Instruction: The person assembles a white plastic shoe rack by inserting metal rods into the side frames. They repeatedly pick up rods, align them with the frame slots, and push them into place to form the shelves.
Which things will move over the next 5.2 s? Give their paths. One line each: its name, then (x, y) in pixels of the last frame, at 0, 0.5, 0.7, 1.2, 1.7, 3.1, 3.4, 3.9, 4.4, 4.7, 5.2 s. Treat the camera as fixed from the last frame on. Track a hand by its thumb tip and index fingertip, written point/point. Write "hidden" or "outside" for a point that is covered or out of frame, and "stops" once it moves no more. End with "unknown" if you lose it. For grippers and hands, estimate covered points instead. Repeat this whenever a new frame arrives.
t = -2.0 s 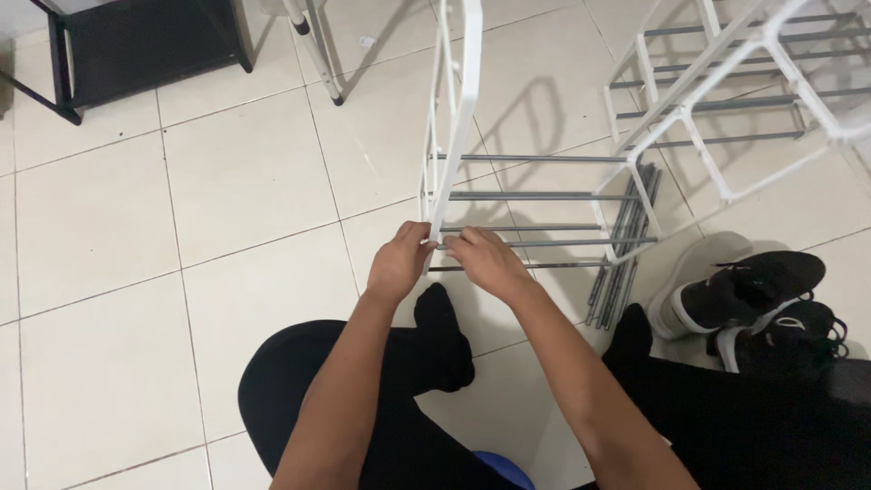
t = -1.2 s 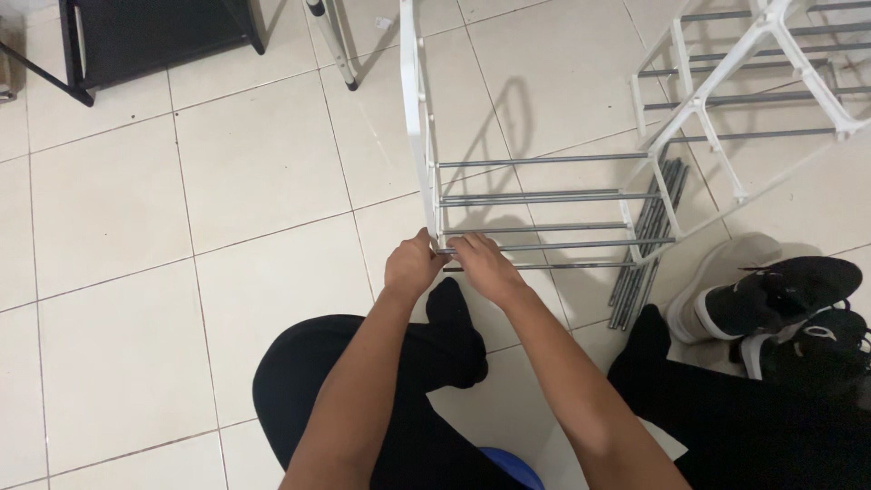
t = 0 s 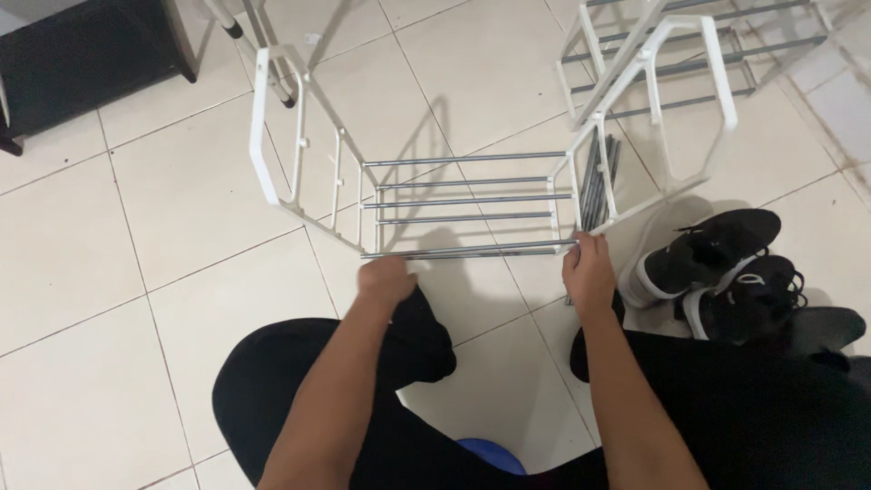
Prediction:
white plastic shoe rack with metal rods: (474, 191) (433, 171) (437, 168) (433, 172) (431, 176) (429, 180) (424, 179) (427, 182) (428, 186) stops
gray metal rod: (470, 249) (417, 232) (417, 229) (407, 238) (407, 243) (395, 252) (405, 241) (402, 252) (401, 248) (404, 256) (408, 253)
left hand: (414, 278)/(396, 275) (514, 257)/(515, 232) (521, 246)/(516, 237) (533, 242)/(518, 240) (536, 242)/(518, 246) (518, 246)/(514, 249) (522, 251)/(519, 237) (527, 243)/(515, 247) (523, 252)/(515, 241) (530, 244)/(520, 252) (534, 260)/(519, 243)
right hand: (574, 250)/(575, 236) (533, 245)/(531, 235) (530, 237)/(535, 232) (536, 227)/(545, 218) (537, 231)/(544, 219) stops

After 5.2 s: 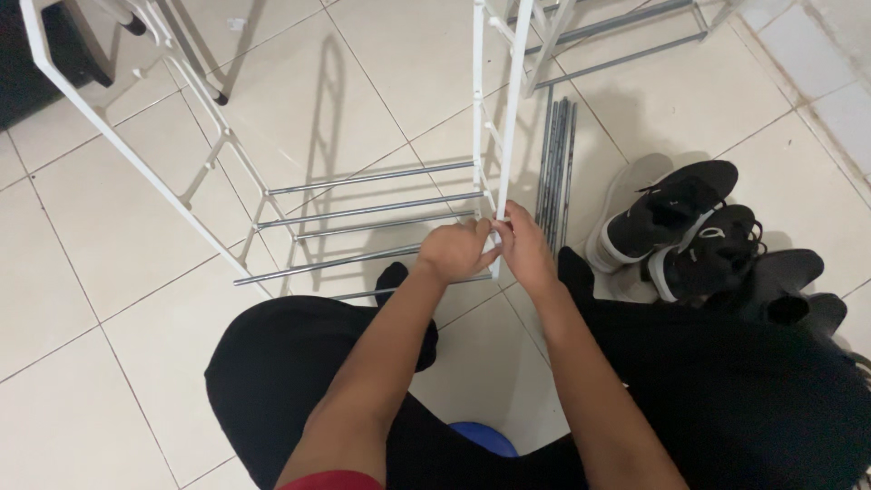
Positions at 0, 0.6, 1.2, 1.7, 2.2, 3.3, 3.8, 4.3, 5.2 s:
white plastic shoe rack with metal rods: (370, 191) (357, 197) (356, 203) (362, 205) (360, 202) (360, 198) (360, 198) (379, 196) (356, 201)
gray metal rod: (363, 257) (357, 259) (354, 266) (370, 280) (376, 279) (599, 191) (659, 163) (598, 186) (580, 179)
left hand: (496, 249)/(479, 232) (490, 246)/(471, 245) (489, 238)/(467, 245) (463, 239)/(455, 229) (463, 236)/(452, 226) (524, 215)/(517, 215) (568, 237)/(571, 231) (536, 235)/(533, 224) (538, 241)/(535, 227)
right hand: (496, 223)/(500, 206) (487, 232)/(491, 214) (486, 231)/(494, 213) (495, 224)/(501, 213) (500, 219)/(513, 195) (593, 207)/(621, 180) (581, 221)/(599, 207) (574, 237)/(582, 224) (560, 234)/(555, 223)

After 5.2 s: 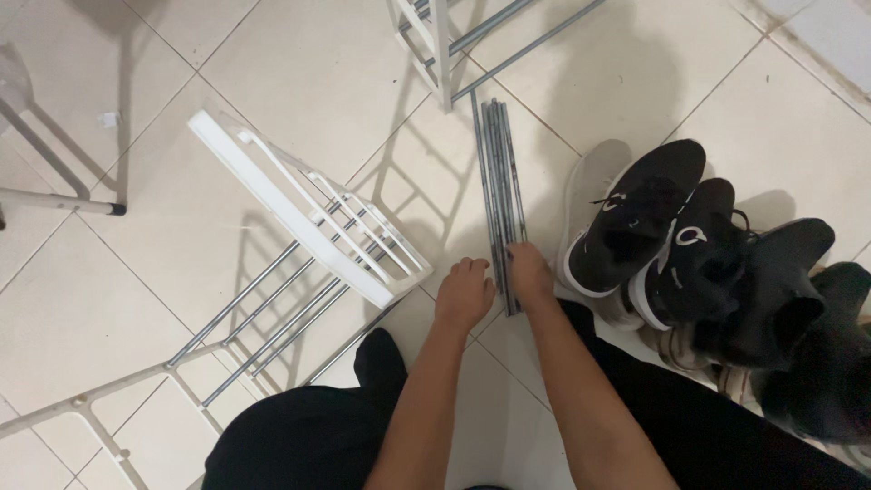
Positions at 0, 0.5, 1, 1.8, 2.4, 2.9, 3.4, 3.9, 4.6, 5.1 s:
white plastic shoe rack with metal rods: (265, 310) (265, 303) (265, 301) (295, 298) (316, 302) (374, 310) (407, 323) (438, 347) (451, 320) (436, 312)
gray metal rod: (279, 332) (279, 332) (279, 332) (286, 325) (313, 331) (346, 436) outside (483, 487) (518, 459) (485, 455)
left hand: (489, 284)/(484, 267) (479, 289)/(472, 276) (451, 295)/(446, 282) (303, 353)/(284, 343) (215, 380)/(216, 385) (164, 356)/(194, 357) (132, 371)/(187, 360) (155, 378)/(216, 362) (185, 360)/(228, 347) (184, 352)/(227, 342)
right hand: (516, 259)/(509, 247) (489, 268)/(490, 253) (485, 265)/(485, 255) (360, 303)/(329, 276) (367, 304)/(369, 295) (282, 381)/(291, 367) (273, 409)/(320, 394) (325, 364)/(387, 351) (291, 348)/(349, 347) (273, 365)/(312, 347)

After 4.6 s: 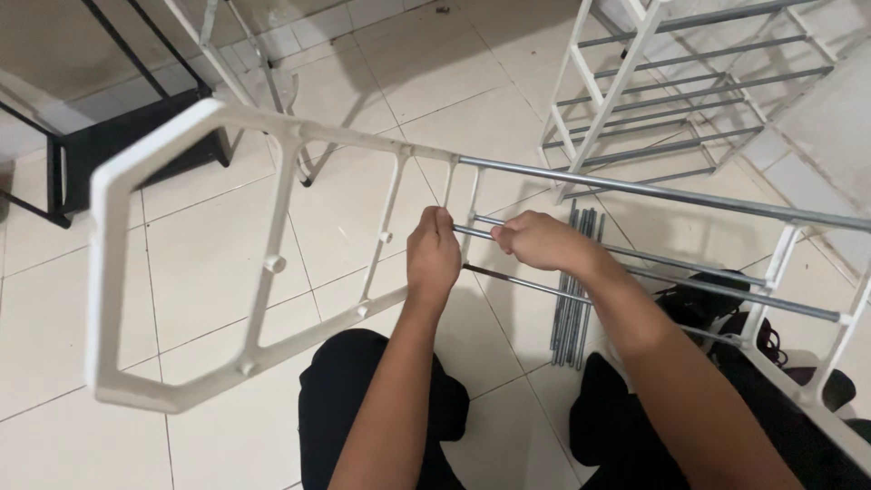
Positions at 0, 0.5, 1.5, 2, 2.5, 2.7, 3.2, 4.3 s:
white plastic shoe rack with metal rods: (572, 252) (558, 252) (530, 269) (524, 263) (528, 263) (533, 262) (533, 262) (516, 266)
gray metal rod: (626, 269) (612, 268) (585, 292) (576, 292) (579, 280) (583, 286) (583, 293) (517, 266)
left hand: (439, 208)/(446, 221) (428, 212)/(433, 228) (418, 226)/(423, 242) (414, 226)/(419, 243) (414, 223)/(421, 241) (412, 224)/(421, 244) (410, 223)/(419, 239) (380, 224)/(397, 250)
right hand: (486, 229)/(503, 252) (462, 242)/(483, 244) (445, 242)/(460, 266) (444, 256)/(457, 259) (446, 254)/(448, 247) (442, 253)/(451, 252) (430, 246)/(442, 263) (618, 287)/(646, 270)

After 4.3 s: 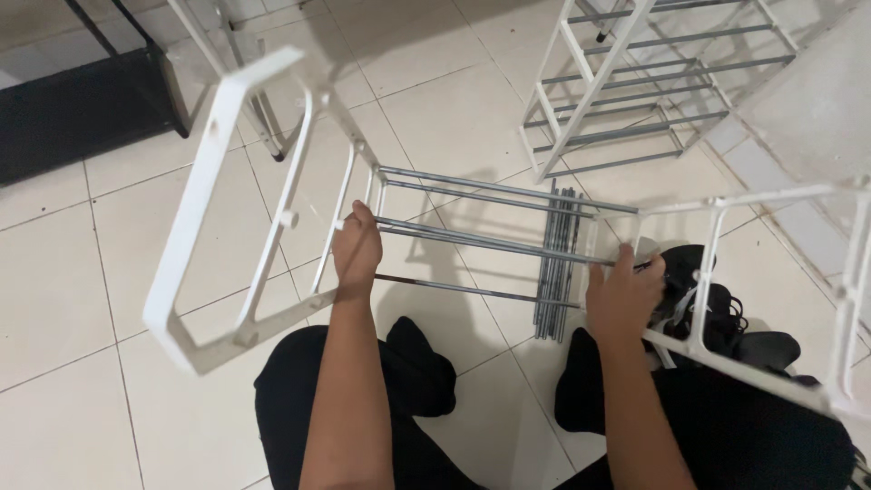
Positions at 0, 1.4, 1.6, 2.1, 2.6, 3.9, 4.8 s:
white plastic shoe rack with metal rods: (497, 245) (457, 242) (457, 239) (451, 243) (448, 242) (436, 246) (425, 244)
gray metal rod: (497, 245) (441, 256) (425, 255) (431, 269) (429, 275) (412, 282) (395, 282)
left hand: (356, 201)/(374, 229) (552, 240)/(556, 227) (554, 237)/(545, 234) (566, 233)/(543, 249) (552, 244)/(552, 235) (543, 243)/(526, 252) (521, 236)/(498, 244)
right hand: (596, 265)/(623, 248) (574, 237)/(584, 221) (568, 237)/(593, 218) (570, 247)/(566, 233) (560, 234)/(565, 230) (550, 253)/(550, 233) (545, 246)/(545, 226)

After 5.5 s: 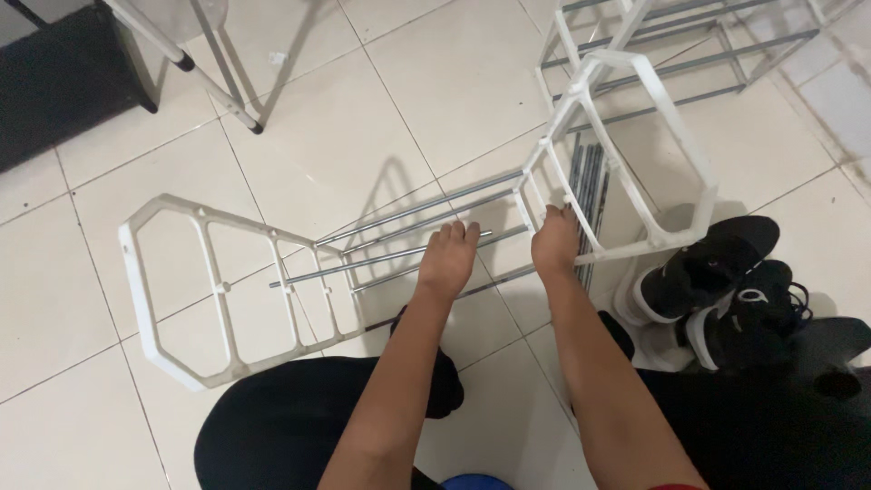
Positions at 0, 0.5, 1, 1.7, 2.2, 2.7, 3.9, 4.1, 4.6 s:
gray metal rod: (381, 259) (392, 245) (534, 261) (722, 226) (645, 255) (612, 236) hidden hidden hidden
left hand: (465, 248)/(470, 227) (473, 246)/(482, 220) (484, 268)/(461, 263) (614, 292)/(631, 254) (586, 286)/(587, 258) (565, 278)/(576, 245) (459, 261)/(449, 243) (387, 265)/(365, 249) (355, 275)/(312, 266)
right hand: (549, 229)/(548, 210) (503, 245)/(500, 221) (663, 266)/(660, 255) (607, 271)/(634, 263) (605, 291)/(620, 276) (616, 270)/(608, 267) (575, 210)/(576, 211) (568, 230)/(585, 229) (511, 213)/(534, 181)

